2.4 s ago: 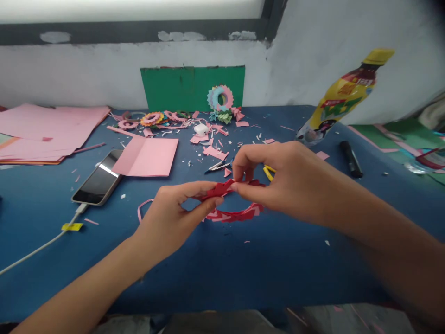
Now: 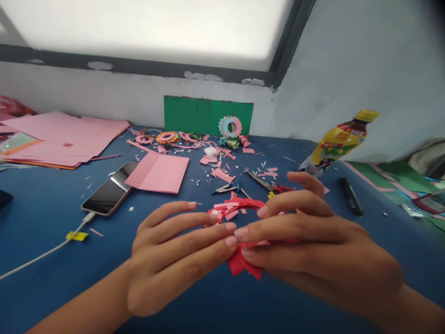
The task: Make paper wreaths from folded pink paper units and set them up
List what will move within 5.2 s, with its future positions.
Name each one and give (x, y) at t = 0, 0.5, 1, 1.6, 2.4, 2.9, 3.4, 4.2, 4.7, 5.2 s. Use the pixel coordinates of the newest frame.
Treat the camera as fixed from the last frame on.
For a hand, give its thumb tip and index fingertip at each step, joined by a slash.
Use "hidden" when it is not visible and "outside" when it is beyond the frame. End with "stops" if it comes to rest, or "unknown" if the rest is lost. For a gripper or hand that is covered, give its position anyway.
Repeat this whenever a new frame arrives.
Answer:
red and pink paper wreath: (245, 232) (246, 231) (246, 207) (244, 213) (246, 214) (241, 219) (237, 225) (244, 225) (241, 226) (242, 220)
left hand: (216, 254)/(234, 244) (217, 250)/(233, 241) (211, 216)/(222, 188) (220, 221)/(226, 193) (223, 221)/(228, 197) (224, 223)/(231, 214) (222, 217)/(228, 202) (224, 219)/(235, 203) (227, 219)/(234, 205) (221, 234)/(241, 233)
right hand: (250, 250)/(244, 263) (256, 246)/(252, 262) (253, 204)/(245, 200) (250, 195)/(251, 192) (245, 204)/(251, 200) (244, 223)/(247, 220) (242, 212)/(244, 213) (250, 209)/(246, 210) (240, 207)/(242, 206) (247, 238)/(249, 228)

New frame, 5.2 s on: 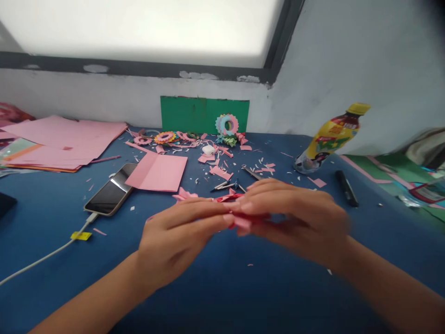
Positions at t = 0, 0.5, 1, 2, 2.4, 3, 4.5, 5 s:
red and pink paper wreath: (236, 212) (237, 221) (236, 217) (232, 218) (234, 214) (238, 215) (230, 224) (236, 231)
left hand: (217, 226)/(235, 224) (230, 254)/(229, 247) (224, 249)/(227, 241) (229, 255)/(227, 252) (228, 250)/(229, 252) (229, 252)/(231, 255) (218, 206)/(224, 195) (226, 211)/(227, 202)
right hand: (241, 228)/(242, 218) (255, 248)/(252, 258) (244, 242)/(243, 254) (255, 247)/(247, 257) (249, 231)/(242, 244) (254, 244)/(258, 261) (230, 198)/(228, 203) (231, 213)/(224, 204)

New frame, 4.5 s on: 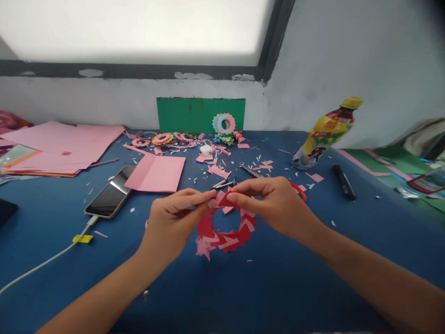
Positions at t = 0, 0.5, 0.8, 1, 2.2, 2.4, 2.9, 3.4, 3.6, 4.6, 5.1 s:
red and pink paper wreath: (227, 221) (232, 227) (233, 239) (234, 239) (237, 242) (237, 242) (236, 246) (237, 251) (234, 249) (233, 253) (236, 255)
left hand: (215, 205)/(220, 193) (223, 208)/(223, 200) (222, 204)/(221, 200) (223, 207)/(222, 201) (223, 207)/(223, 201) (221, 206)/(220, 200) (229, 213)/(227, 205) (227, 210)/(224, 203) (226, 210)/(223, 202) (229, 215)/(227, 206) (231, 219)/(228, 210)
right hand: (226, 196)/(224, 201) (228, 211)/(221, 202) (228, 209)/(220, 193) (228, 211)/(222, 199) (236, 196)/(229, 197) (238, 201)/(233, 195) (236, 214)/(230, 207) (237, 211)/(230, 208) (233, 214)/(232, 206) (235, 220)/(237, 205) (232, 224)/(241, 204)

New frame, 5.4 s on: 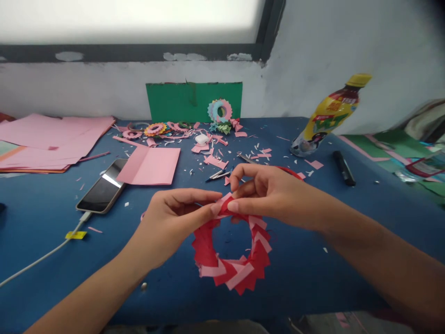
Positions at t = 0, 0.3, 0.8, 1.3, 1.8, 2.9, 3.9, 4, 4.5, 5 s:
red and pink paper wreath: (232, 243) (233, 247) (234, 250) (209, 227) (213, 227) (216, 234) stops
blue and silver drawing compass: (219, 176) (219, 176) (219, 176) (219, 176) (245, 156) (274, 157) (285, 158) (292, 161) (300, 163) (295, 164)
left hand: (222, 207)/(221, 198) (225, 210)/(224, 201) (227, 208)/(225, 199) (208, 188)/(206, 182) (210, 188)/(208, 185) (213, 194)/(213, 190) stops
right hand: (227, 210)/(236, 194) (233, 218)/(234, 196) (226, 211)/(233, 204) (252, 169)/(261, 172) (243, 169)/(251, 172) (235, 194)/(244, 192) (239, 201)/(254, 200) (239, 204)/(254, 204) (239, 197)/(255, 201) (239, 200)/(252, 202)

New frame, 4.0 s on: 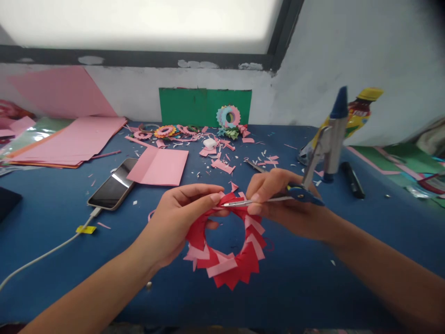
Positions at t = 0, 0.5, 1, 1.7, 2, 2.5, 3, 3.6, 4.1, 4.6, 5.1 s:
red and pink paper wreath: (227, 239) (227, 236) (228, 237) (227, 230) (224, 224) (227, 227) (236, 213) (239, 212) (240, 214) (232, 210) (245, 212)
blue and silver drawing compass: (311, 171) (320, 172) (312, 173) (241, 189) (260, 234) stops
left hand: (225, 195)/(224, 190) (223, 195)/(221, 190) (225, 195)/(223, 191) (227, 197)/(225, 192) (224, 196)/(220, 189) (226, 201)/(227, 193) (222, 238)/(235, 240) (231, 247)/(234, 267) (228, 249)/(234, 272) (217, 246)/(232, 260) (219, 235)/(238, 244)
right hand: (251, 209)/(267, 210) (253, 202)/(269, 207) (252, 205)/(266, 208) (244, 202)/(264, 211) (242, 188)/(236, 198) (235, 202)/(231, 207) (257, 234)/(251, 240) (257, 236)/(256, 257) (287, 242)/(259, 265) (253, 233)/(239, 243) (246, 230)/(240, 226)

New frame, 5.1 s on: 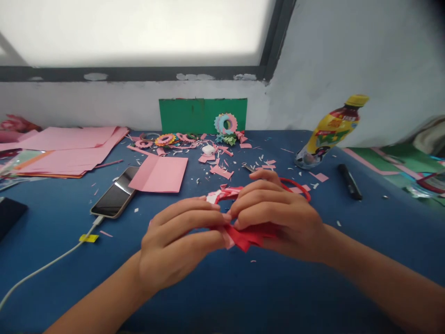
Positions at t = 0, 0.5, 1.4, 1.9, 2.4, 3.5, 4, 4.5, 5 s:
red and pink paper wreath: (240, 216) (229, 223) (244, 235) (240, 228) (235, 231) (226, 207) (230, 224) (227, 225) (228, 221)
left hand: (216, 239)/(233, 247) (220, 210)/(218, 195) (220, 204)/(226, 195) (218, 203)/(222, 193) (221, 210)/(223, 201) (217, 197)/(209, 190) (223, 212)/(215, 185) (218, 214)/(225, 192) (218, 212)/(223, 193)
right hand: (240, 233)/(235, 230) (237, 198)/(232, 206) (234, 194)/(230, 199) (236, 197)/(233, 197) (232, 207)/(231, 206) (233, 200)/(225, 188) (234, 197)/(228, 203) (226, 210)/(223, 208) (228, 203)/(225, 203)

